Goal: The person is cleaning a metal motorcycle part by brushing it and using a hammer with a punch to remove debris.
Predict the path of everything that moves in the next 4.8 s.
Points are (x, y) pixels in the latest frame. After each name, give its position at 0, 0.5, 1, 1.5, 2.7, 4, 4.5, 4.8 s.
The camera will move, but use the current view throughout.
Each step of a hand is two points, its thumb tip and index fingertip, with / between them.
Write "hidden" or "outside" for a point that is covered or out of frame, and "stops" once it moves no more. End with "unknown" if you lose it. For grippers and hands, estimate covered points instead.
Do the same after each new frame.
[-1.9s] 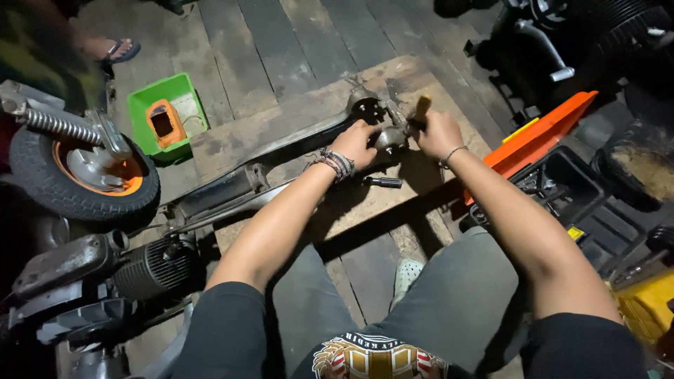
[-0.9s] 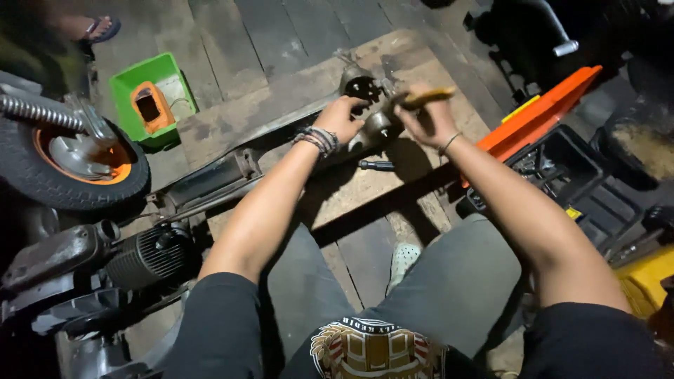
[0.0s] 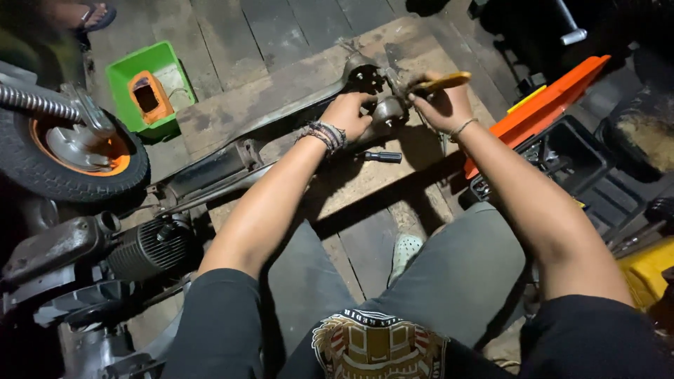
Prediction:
brush with yellow-orange wooden handle: (434, 85) (420, 97) (344, 146) (359, 114) (374, 146) (359, 151) (364, 150) (342, 161)
left hand: (370, 117)/(374, 99) (360, 112)/(364, 91) (304, 105)/(307, 87) (306, 134)/(306, 118) (321, 156)/(315, 144) (321, 158)/(317, 144) (310, 158)/(305, 145) (309, 154)/(304, 142)
right hand: (411, 97)/(414, 89) (402, 112)/(403, 99) (352, 135)/(344, 133) (365, 127)/(363, 111) (350, 131)/(349, 126) (331, 148)/(334, 140) (332, 140)/(335, 132) (318, 158)/(318, 150)

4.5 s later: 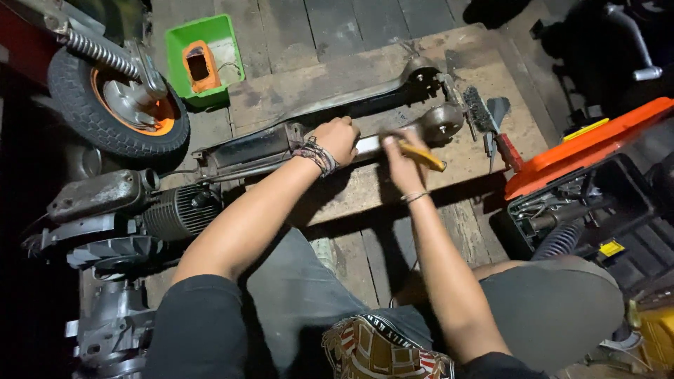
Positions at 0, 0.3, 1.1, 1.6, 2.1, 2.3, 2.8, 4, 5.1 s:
brush with yellow-orange wooden handle: (414, 153) (388, 160) (448, 134) (521, 111) (491, 112) (499, 111) (488, 118) (499, 107) (490, 112)
left hand: (355, 152)/(352, 138) (356, 147)/(353, 134) (381, 138)/(380, 125) (434, 128)/(433, 108) (433, 121)/(429, 102) stops
right hand: (385, 137)/(388, 130) (365, 153)/(366, 144) (437, 120)/(443, 113) (475, 99)/(494, 100) (471, 105)/(487, 103) (467, 96)/(488, 98) (468, 113)/(481, 116) (463, 93)/(480, 96) (454, 103)/(464, 113)

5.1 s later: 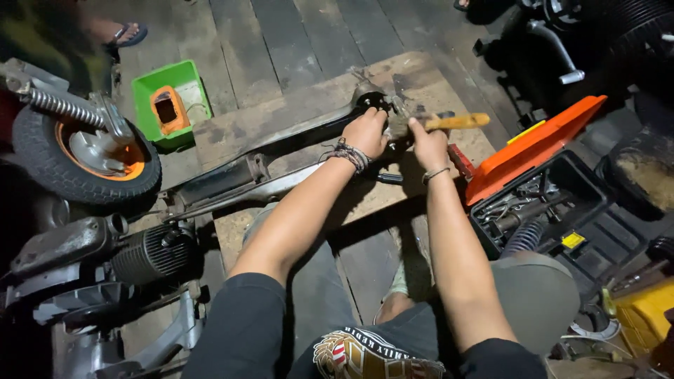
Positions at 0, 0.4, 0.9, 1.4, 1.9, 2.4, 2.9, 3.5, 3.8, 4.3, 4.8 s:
brush with yellow-orange wooden handle: (439, 124) (432, 129) (442, 126) (427, 128) (442, 120) (435, 126) (441, 126) (432, 128) (428, 125) (447, 119) (425, 126)
right hand: (405, 119)/(418, 127) (416, 114)/(428, 125) (423, 112)/(443, 110) (398, 120)/(413, 115) (424, 107)/(445, 104) (402, 121)/(418, 115) (423, 121)/(438, 115) (405, 121)/(412, 117) (401, 120)/(421, 113) (421, 112)/(441, 109) (398, 120)/(409, 115)

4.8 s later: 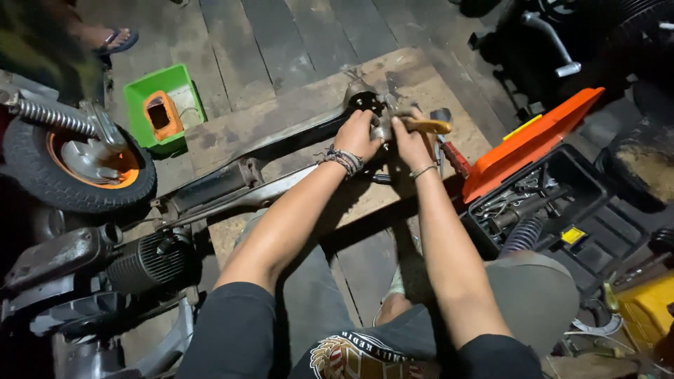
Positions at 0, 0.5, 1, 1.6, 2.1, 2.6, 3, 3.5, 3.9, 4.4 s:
brush with yellow-orange wooden handle: (416, 124) (431, 119) (357, 119) (331, 126) (374, 97) (381, 95) (375, 97) (380, 98) (382, 98) (379, 93)
small black-handled punch tool: (380, 179) (380, 179) (373, 177) (364, 176) (376, 187) (413, 145) (405, 136) stops
left hand: (380, 140)/(375, 124) (381, 140)/(376, 121) (341, 150)/(347, 128) (327, 158)/(316, 151) (375, 127)/(367, 120) (381, 125)/(375, 121) (375, 129)/(370, 128) stops
right hand: (389, 119)/(399, 113) (413, 116)/(421, 112) (346, 163)/(354, 137) (365, 179)/(366, 174) (374, 196)/(371, 181) (416, 168)/(411, 150) (412, 155)/(399, 140) (408, 150)/(400, 137) (407, 154)/(398, 144) (405, 150)/(397, 144)

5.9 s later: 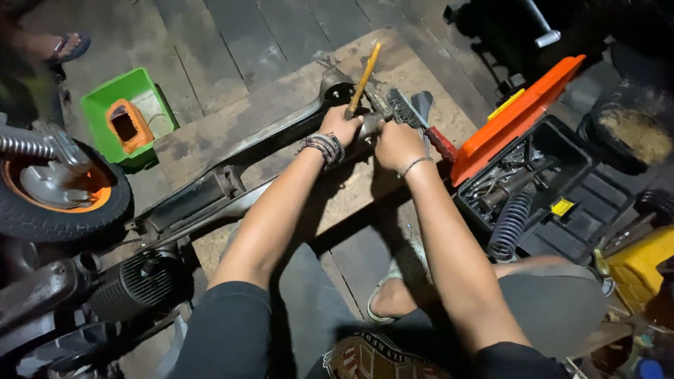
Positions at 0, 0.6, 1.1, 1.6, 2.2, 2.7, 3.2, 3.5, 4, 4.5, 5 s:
brush with yellow-orange wooden handle: (361, 84) (361, 84) (361, 85) (362, 86) (366, 83) (346, 71) (258, 142) (287, 164) (341, 121) (443, 119) (422, 113)
small black-handled punch tool: (379, 128) (378, 136) (384, 131) (383, 131) (383, 131) (402, 136) (351, 197) (324, 193) (337, 188) (349, 182) (363, 175)
left hand: (359, 119)/(356, 122) (359, 121)/(355, 124) (359, 120)/(355, 119) (359, 121)/(355, 120) (360, 119)/(358, 118) (350, 107)/(341, 94) (244, 170)/(245, 147) (263, 185)/(267, 162) (326, 161)/(318, 127) (378, 152)/(370, 89) (369, 140)/(359, 121)
right hand: (377, 138)/(379, 133) (377, 146)/(378, 137) (389, 148)/(385, 135) (382, 144)/(385, 135) (381, 143)/(388, 138) (396, 153)/(395, 134) (341, 210)/(347, 193) (324, 201)/(324, 200) (341, 170)/(343, 158) (418, 112)/(413, 116) (405, 113)/(412, 105)

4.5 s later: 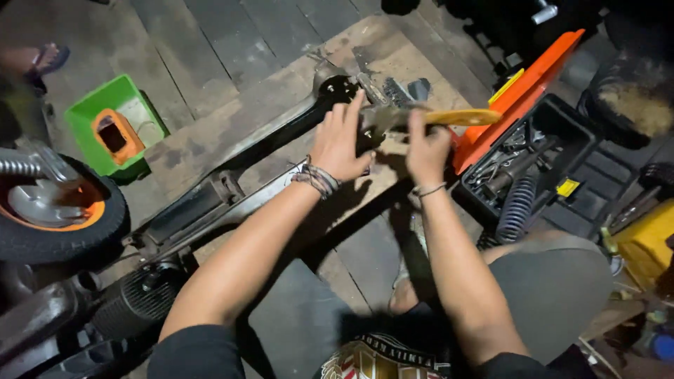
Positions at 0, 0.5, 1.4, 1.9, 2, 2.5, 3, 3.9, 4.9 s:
brush with yellow-orange wooden handle: (437, 118) (415, 112) (403, 122) (408, 121) (412, 114) (404, 127) (416, 114) (432, 123) (396, 129)
small black-handled punch tool: (344, 185) (357, 178) (357, 178) (357, 178) (357, 178) (357, 178) (357, 178) (357, 178) (343, 133)
left hand: (371, 155)/(360, 91) (361, 142)/(350, 123) (365, 141)/(352, 121) (364, 140)/(353, 119) (363, 142)/(351, 120) (363, 141)/(352, 119) (365, 141)/(353, 121) (351, 174)/(346, 158) (349, 144)/(345, 137)
right hand: (411, 112)/(406, 117) (398, 112)/(404, 104) (388, 122)/(387, 117) (378, 113)/(376, 116) (398, 118)/(394, 111) (376, 127)/(367, 121) (390, 112)/(384, 114) (405, 130)/(406, 127) (369, 164)/(365, 156)

